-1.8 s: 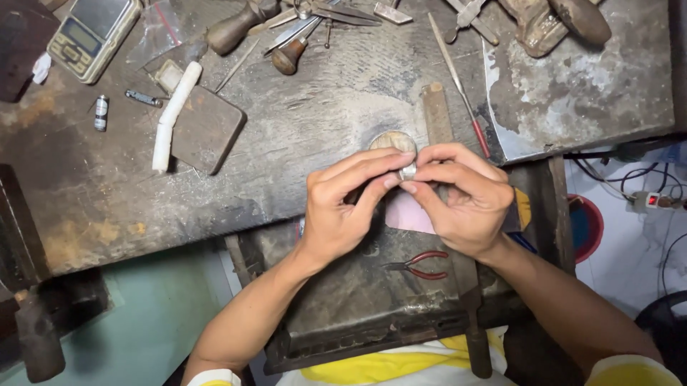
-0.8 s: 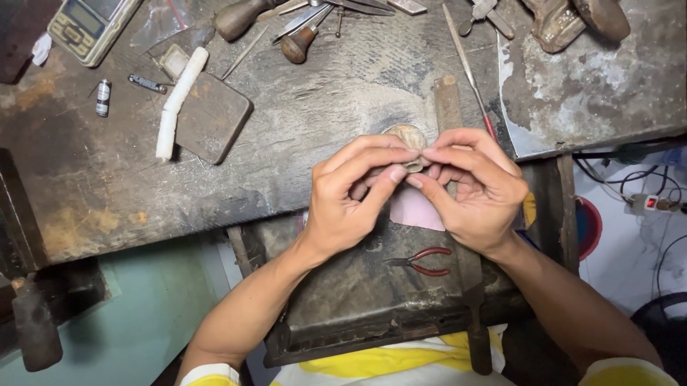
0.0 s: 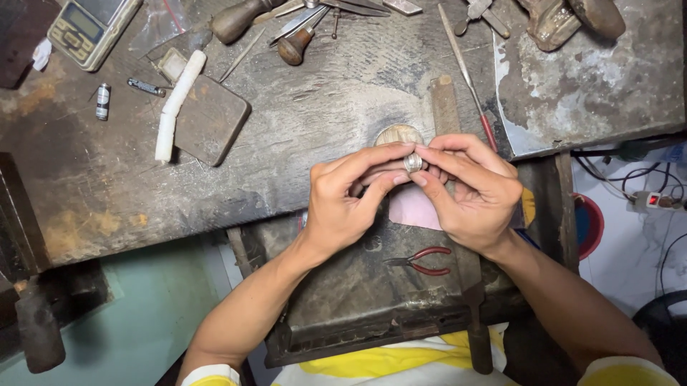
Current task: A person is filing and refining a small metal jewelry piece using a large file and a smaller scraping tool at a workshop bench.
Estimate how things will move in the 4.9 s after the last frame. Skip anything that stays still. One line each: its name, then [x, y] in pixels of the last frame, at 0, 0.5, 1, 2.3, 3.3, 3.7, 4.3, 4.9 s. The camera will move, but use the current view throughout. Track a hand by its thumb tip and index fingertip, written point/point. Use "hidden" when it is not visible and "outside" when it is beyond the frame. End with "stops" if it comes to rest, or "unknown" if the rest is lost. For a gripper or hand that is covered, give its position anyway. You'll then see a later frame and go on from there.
left hand: [403, 170]/[408, 148] [404, 174]/[408, 148] [405, 175]/[410, 147] [393, 165]/[403, 152] [400, 175]/[405, 150] [403, 177]/[403, 154] [405, 178]/[397, 169] [409, 178]/[421, 169]
right hand: [417, 167]/[422, 151] [414, 170]/[421, 147] [413, 171]/[424, 141] [410, 168]/[417, 155] [410, 174]/[420, 149] [412, 172]/[416, 155] [416, 171]/[425, 170] [413, 176]/[422, 177]

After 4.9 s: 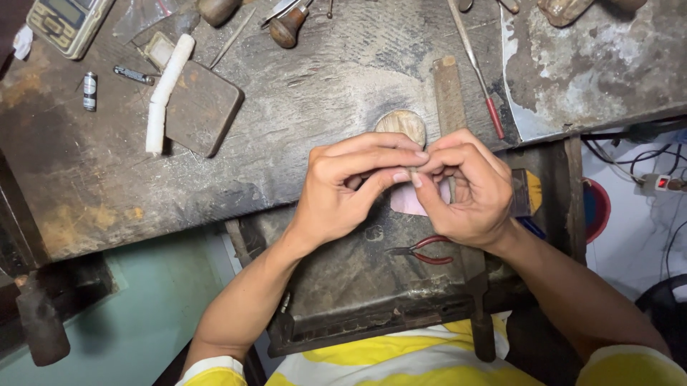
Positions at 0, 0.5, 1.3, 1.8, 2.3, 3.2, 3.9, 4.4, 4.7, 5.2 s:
small silver ring: [413, 138] [415, 120] [429, 119] hidden hidden hidden [427, 121] hidden hidden hidden
large flat file with dark handle: [465, 211] [465, 211] [475, 228] [458, 252] [431, 131] [458, 254] [454, 116] [460, 227] [422, 89] [469, 250]
left hand: [410, 169]/[422, 158] [411, 134]/[406, 100] [414, 126]/[404, 125] [414, 125]/[408, 124] [413, 130]/[405, 131] [413, 129]/[402, 130] [417, 128]/[409, 129] [413, 128]/[396, 132] [411, 126]/[399, 132] [413, 129]/[402, 130]
right hand: [415, 165]/[424, 167] [451, 172]/[470, 157] [476, 266]/[485, 232] [459, 282]/[464, 256] [440, 185]/[438, 154] [458, 282]/[458, 260] [460, 172]/[469, 140] [460, 262]/[470, 235] [431, 137]/[427, 106] [468, 278]/[468, 257]

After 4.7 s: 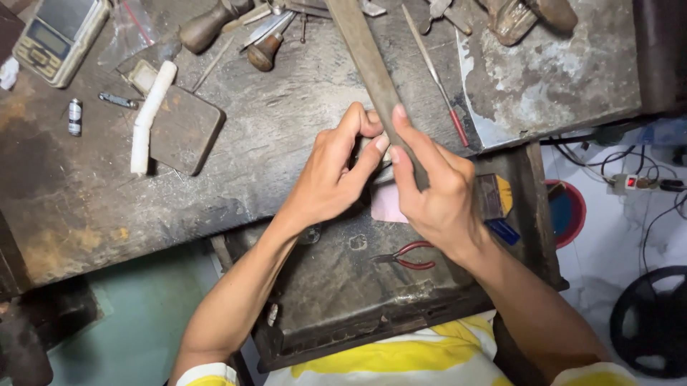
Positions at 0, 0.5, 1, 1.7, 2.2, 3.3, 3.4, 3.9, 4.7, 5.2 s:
large flat file with dark handle: [386, 105] [444, 252] [390, 110] [438, 253] [392, 113] [403, 123] [420, 151] [420, 194] [441, 260] [389, 102]
right hand: [398, 147]/[392, 120] [445, 279]/[443, 258] [400, 159]/[397, 133] [439, 277]/[442, 254] [402, 159]/[405, 126] [412, 168]/[410, 145] [430, 204]/[429, 181] [425, 234]/[421, 213] [441, 287]/[445, 261] [398, 144]/[399, 109]

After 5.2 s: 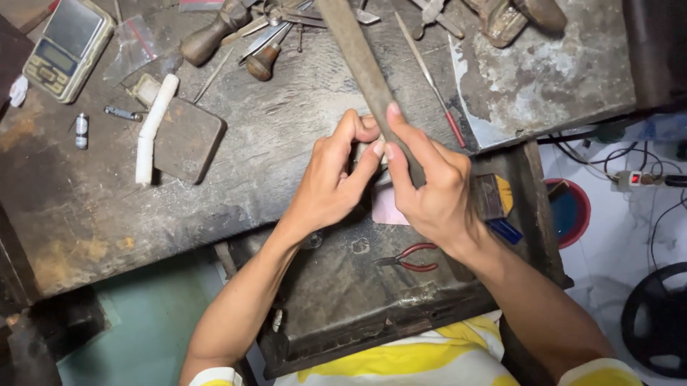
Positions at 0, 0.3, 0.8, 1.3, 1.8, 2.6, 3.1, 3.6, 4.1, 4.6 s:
large flat file with dark handle: [382, 105] [425, 179] [409, 171] [420, 166] [393, 136] [430, 217] [409, 135] [417, 185] [420, 148] [397, 153]
right hand: [393, 146]/[392, 111] [436, 229]/[442, 204] [419, 212]/[416, 191] [432, 221]/[439, 196] [413, 199]/[416, 171] [438, 258]/[442, 232] [422, 180]/[419, 154] [424, 230]/[431, 204] [435, 210]/[440, 185] [415, 209]/[418, 183]

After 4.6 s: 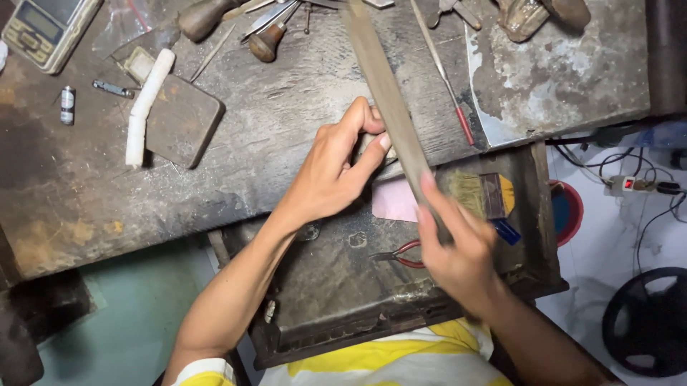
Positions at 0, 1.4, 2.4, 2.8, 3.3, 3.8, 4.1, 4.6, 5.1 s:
small silver ring: hidden [403, 126] [385, 133] [386, 131] [386, 130] [386, 130] [387, 130] [388, 135] [393, 141]
large flat file with dark handle: [408, 148] [444, 159] [442, 219] stops
left hand: [386, 135]/[379, 139] [393, 138]/[388, 130] [379, 140]/[385, 118] [380, 141]/[381, 112] [382, 142]/[380, 111] [381, 142]/[378, 109] [382, 143]/[379, 108] [381, 142]/[378, 114] [384, 149]/[385, 127]
right hand: [420, 207]/[426, 181] [440, 206]/[465, 180] [403, 144]/[411, 120] [396, 137]/[394, 119] [396, 136]/[396, 116] [398, 137]/[403, 110] [397, 138]/[404, 111] [398, 136]/[399, 121] [401, 140]/[404, 140]

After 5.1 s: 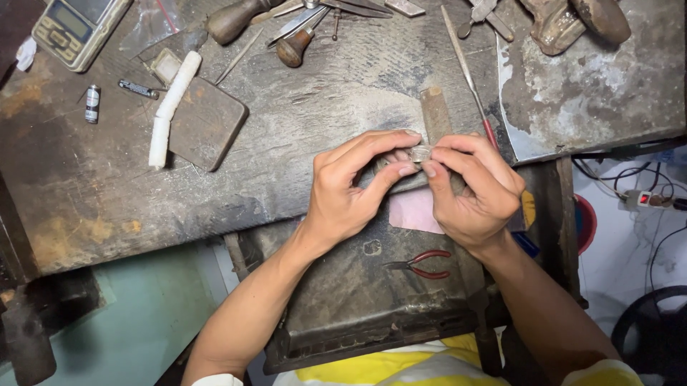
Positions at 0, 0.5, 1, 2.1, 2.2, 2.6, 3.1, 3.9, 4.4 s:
thin needle file with red handle: [469, 77] [469, 77] [469, 77] [469, 77] [469, 77] [468, 77] [517, 177] [503, 238] [469, 205]
left hand: [412, 161]/[414, 140] [412, 160]/[417, 143] [418, 170]/[418, 145] [417, 168]/[416, 141] [419, 171]/[416, 141] [412, 168]/[420, 156] [409, 158]/[416, 141] [425, 156]/[430, 141] [420, 154]/[425, 132]
right hand: [428, 153]/[430, 152] [423, 158]/[437, 137] [422, 153]/[424, 164] [477, 178]/[482, 172] [497, 154]/[506, 139] [472, 104]/[478, 71] [485, 189]/[506, 165] [502, 249]/[509, 216] [488, 229]/[479, 209]

